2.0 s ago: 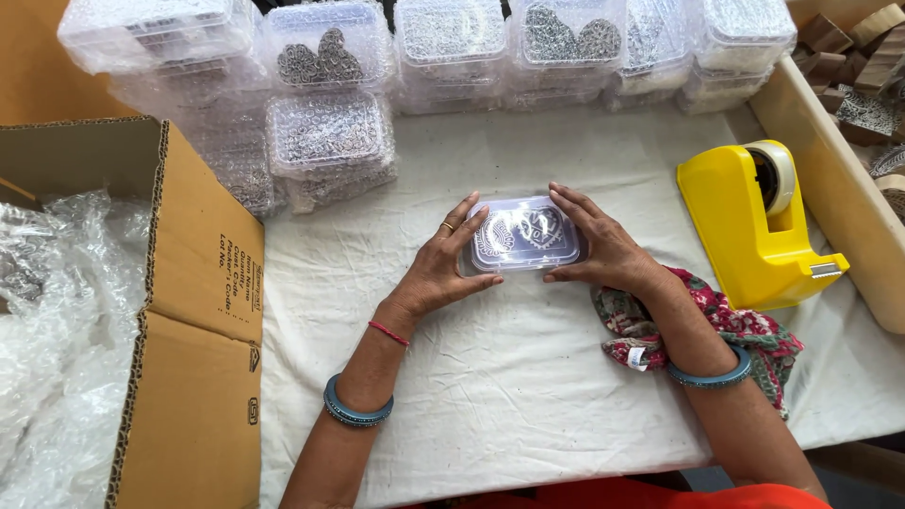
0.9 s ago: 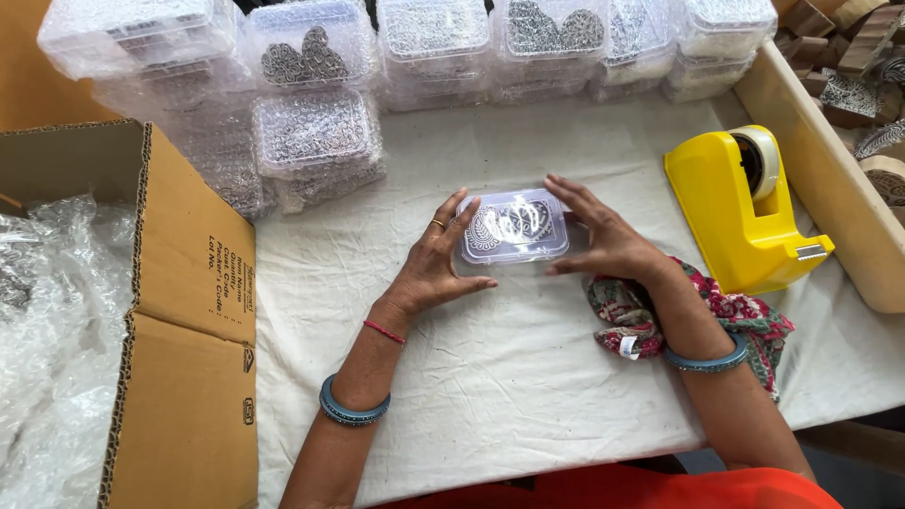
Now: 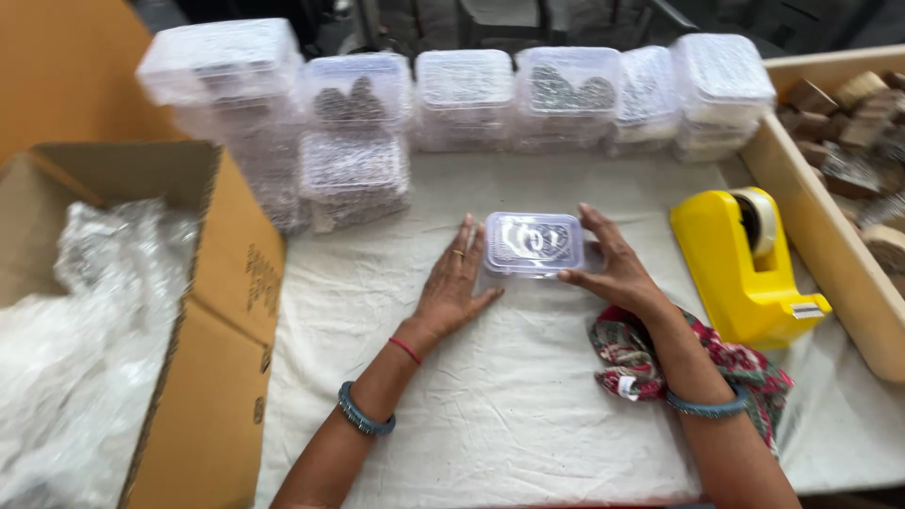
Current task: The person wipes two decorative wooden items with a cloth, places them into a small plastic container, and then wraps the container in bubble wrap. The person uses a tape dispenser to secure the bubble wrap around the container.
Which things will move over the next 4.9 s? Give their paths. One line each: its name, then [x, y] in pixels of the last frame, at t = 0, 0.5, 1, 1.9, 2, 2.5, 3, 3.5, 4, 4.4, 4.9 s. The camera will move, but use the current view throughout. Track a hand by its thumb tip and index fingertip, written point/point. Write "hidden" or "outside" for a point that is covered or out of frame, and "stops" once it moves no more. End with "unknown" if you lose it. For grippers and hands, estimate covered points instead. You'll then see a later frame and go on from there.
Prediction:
clear bubble wrap sheet: hidden hidden [18, 313] [46, 338] [33, 305] outside [113, 273] [222, 177] [298, 238] [307, 218] [564, 301]
crumpled bunch of bubble wrap: [78, 368] [78, 368] [60, 363] [70, 374] [48, 356] [33, 354] [85, 361] [80, 308] [144, 276] [226, 251] [108, 375]
left hand: [504, 293]/[480, 225] [278, 424]/[263, 342] outside [13, 339]/outside outside outside [15, 233]/[35, 248] [167, 304]/[158, 240] [88, 255]/[55, 204] [162, 234]/[194, 219] [80, 363]/[71, 339]
right hand: [558, 285]/[578, 210] [549, 251]/[572, 209] [551, 248]/[570, 213] [549, 247]/[567, 214] [550, 247]/[567, 214] [551, 247]/[568, 215] [322, 278]/[294, 181] [323, 148]/[294, 142] [391, 180]/[360, 174] [400, 193]/[372, 196] [565, 194]/[558, 199]

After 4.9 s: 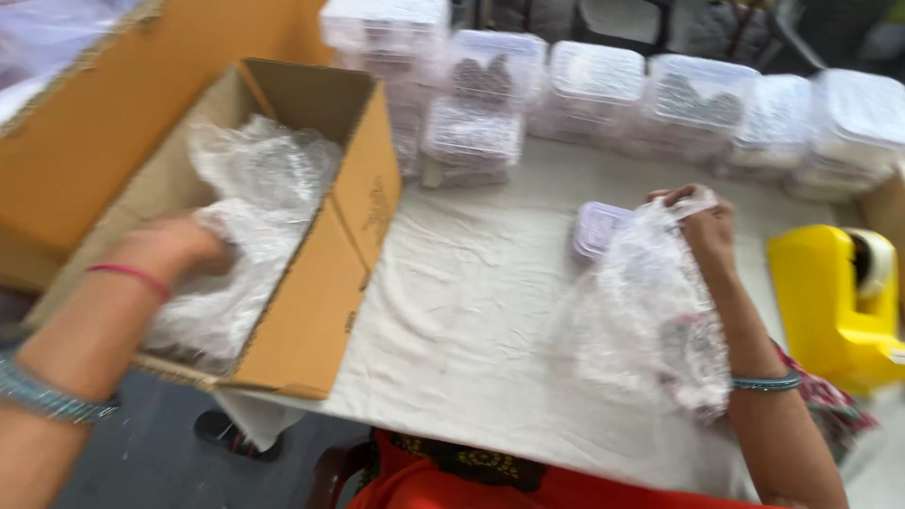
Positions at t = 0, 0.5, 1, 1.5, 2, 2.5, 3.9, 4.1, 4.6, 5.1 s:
clear bubble wrap sheet: [648, 304] [570, 297] [614, 309] [606, 315] [577, 291] [587, 298] [614, 316] [606, 338] [597, 361] [609, 289]
left hand: [221, 250]/[217, 231] [581, 493]/[613, 403] [562, 282]/[552, 253] [571, 271]/[574, 258] [570, 202]/[557, 206] [554, 225]/[559, 221] [550, 208]/[531, 232] [537, 240]/[533, 208] [626, 227]/[618, 235] [560, 189]/[548, 200]
right hand: [675, 198]/[667, 201] [693, 252]/[683, 254] [719, 254]/[715, 281] [680, 292]/[667, 273] [685, 284]/[680, 275] [689, 275]/[687, 250] [730, 260]/[725, 261] [721, 257]/[713, 273] [637, 299]/[642, 289] [711, 260]/[714, 253]

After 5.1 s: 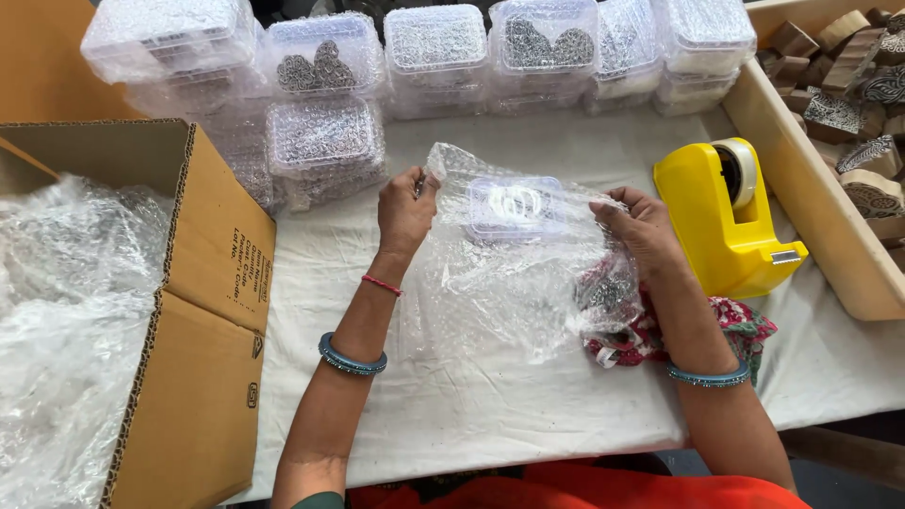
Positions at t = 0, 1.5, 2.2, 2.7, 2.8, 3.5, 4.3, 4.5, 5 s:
small clear plastic container with carved wooden blocks: [515, 206] [514, 212] [522, 211] [514, 232] stops
clear bubble wrap sheet: [512, 262] [505, 237] [517, 247] [514, 243] [509, 249] [521, 247] [521, 254] stops
left hand: [437, 173]/[429, 187] [530, 233]/[515, 173] [500, 260]/[477, 166] [422, 173]/[433, 187] [411, 177]/[428, 192] [496, 248]/[476, 188] [485, 268]/[493, 235] stops
right hand: [596, 208]/[598, 200] [523, 256]/[526, 171] [545, 251]/[560, 170] [587, 183]/[579, 203] [584, 190]/[581, 202] [608, 201]/[606, 198] [614, 212]/[597, 181] [589, 230]/[565, 202] [616, 204]/[605, 194]

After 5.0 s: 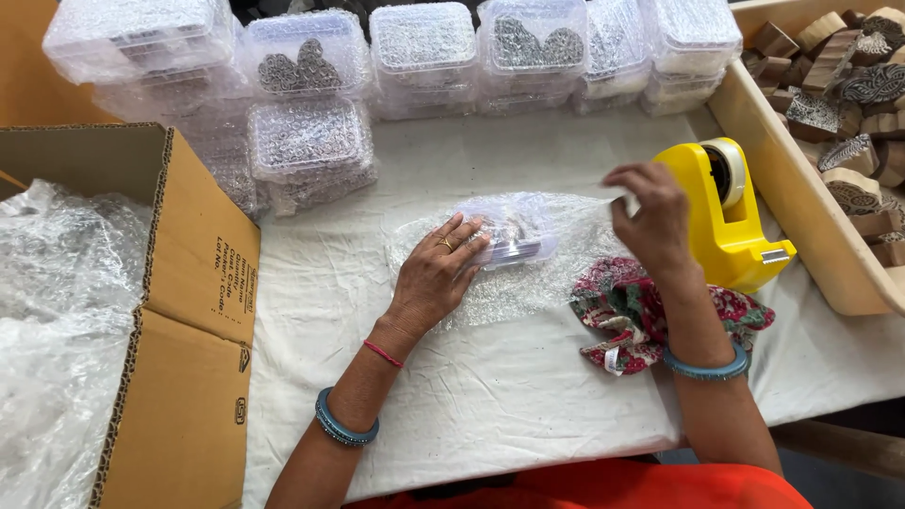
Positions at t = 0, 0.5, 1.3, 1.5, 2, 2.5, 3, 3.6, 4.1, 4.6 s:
clear bubble wrap sheet: [512, 257] [508, 260] [503, 261] [504, 261] [504, 259] [506, 260] [510, 255] [509, 237] stops
left hand: [479, 269]/[487, 240] [475, 273]/[472, 247] [471, 271]/[467, 236] [473, 273]/[467, 239] [499, 256]/[477, 220] [508, 259]/[486, 216] [505, 246]/[491, 214] [493, 273]/[492, 236] [491, 232]/[475, 238] [496, 248]/[484, 228]
right hand: [611, 201]/[601, 191] [574, 230]/[562, 217] [510, 263]/[508, 209] [513, 264]/[508, 215] [511, 261]/[510, 219] [507, 262]/[510, 217] [538, 313]/[526, 267] [534, 245]/[535, 236] [530, 230]/[539, 228] [519, 250]/[519, 217]

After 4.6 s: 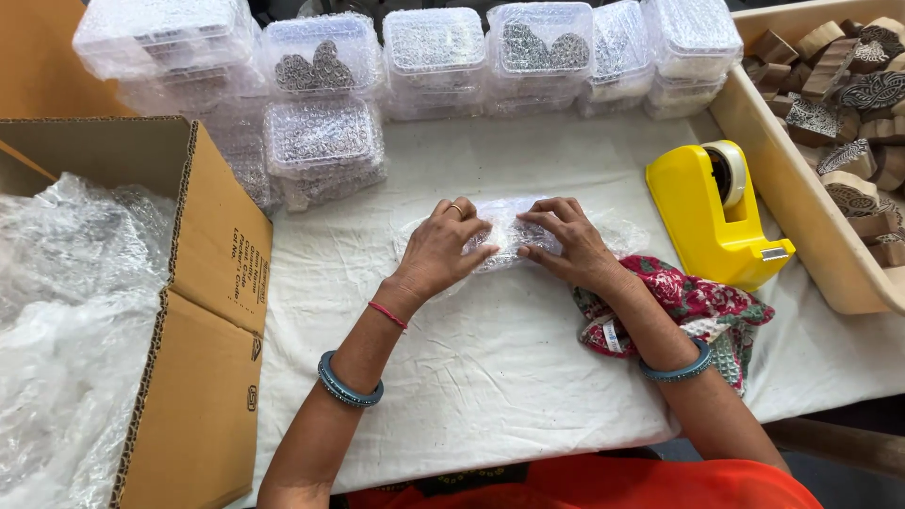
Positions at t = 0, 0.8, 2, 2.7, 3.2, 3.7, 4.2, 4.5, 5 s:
small clear plastic container with carved wooden blocks: [508, 230] [507, 230] [504, 231] [503, 229] [507, 213] [505, 207] [496, 206] [505, 207] [504, 209]
clear bubble wrap sheet: [511, 238] [510, 247] [496, 259] [500, 238] [500, 227] [479, 225] [473, 231] [479, 220] [488, 195]
left hand: [497, 245]/[486, 225] [473, 213]/[473, 206] [472, 190]/[470, 187] [465, 187]/[463, 177] [460, 188]/[462, 170] [490, 286]/[482, 266] [477, 283]/[484, 285] [481, 249]/[487, 250] [457, 185]/[465, 181]
right hand: [520, 247]/[519, 214] [531, 256]/[527, 233] [509, 272]/[502, 200] [510, 275]/[501, 191] [508, 258]/[505, 179] [501, 246]/[507, 175] [493, 248]/[501, 175] [531, 289]/[524, 236] [549, 206]/[556, 209]

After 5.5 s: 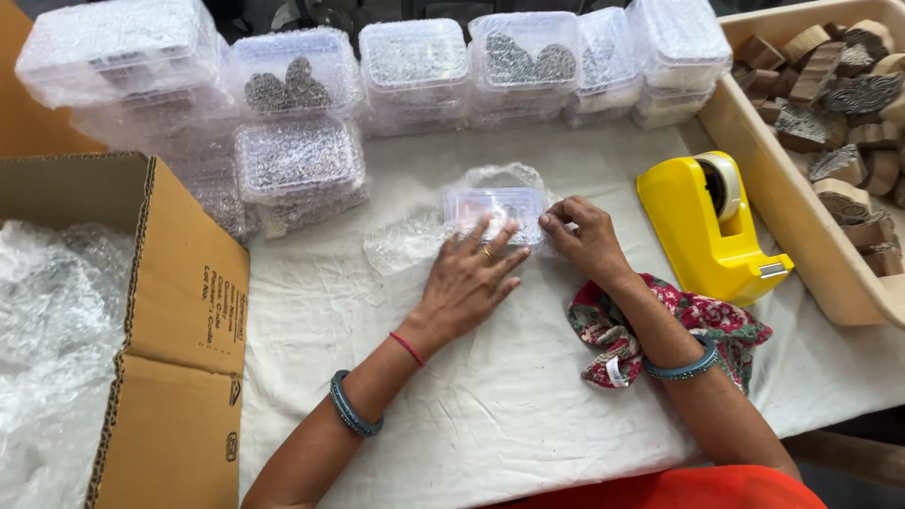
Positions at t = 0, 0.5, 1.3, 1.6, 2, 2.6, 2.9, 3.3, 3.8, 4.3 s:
small clear plastic container with carved wooden blocks: [493, 219] [496, 219] [496, 235] [489, 231] [497, 232] [506, 238] stops
clear bubble wrap sheet: [474, 219] [469, 220] [487, 235] [486, 230] [485, 233] [494, 240] stops
left hand: [524, 288]/[525, 244] [524, 276]/[520, 228] [484, 261]/[497, 208] [467, 265]/[448, 214] [351, 244]/[332, 237] [495, 274]/[497, 230] [496, 272]/[499, 237] [495, 272]/[498, 239] stops
right hand: [548, 220]/[554, 220] [516, 194]/[513, 168] [519, 239]/[518, 231] [516, 243]/[512, 235] [514, 249]/[507, 236] [545, 276]/[531, 250] [548, 260]/[551, 223] [553, 278]/[541, 252] [803, 236]/[806, 227] [764, 251]/[760, 246]

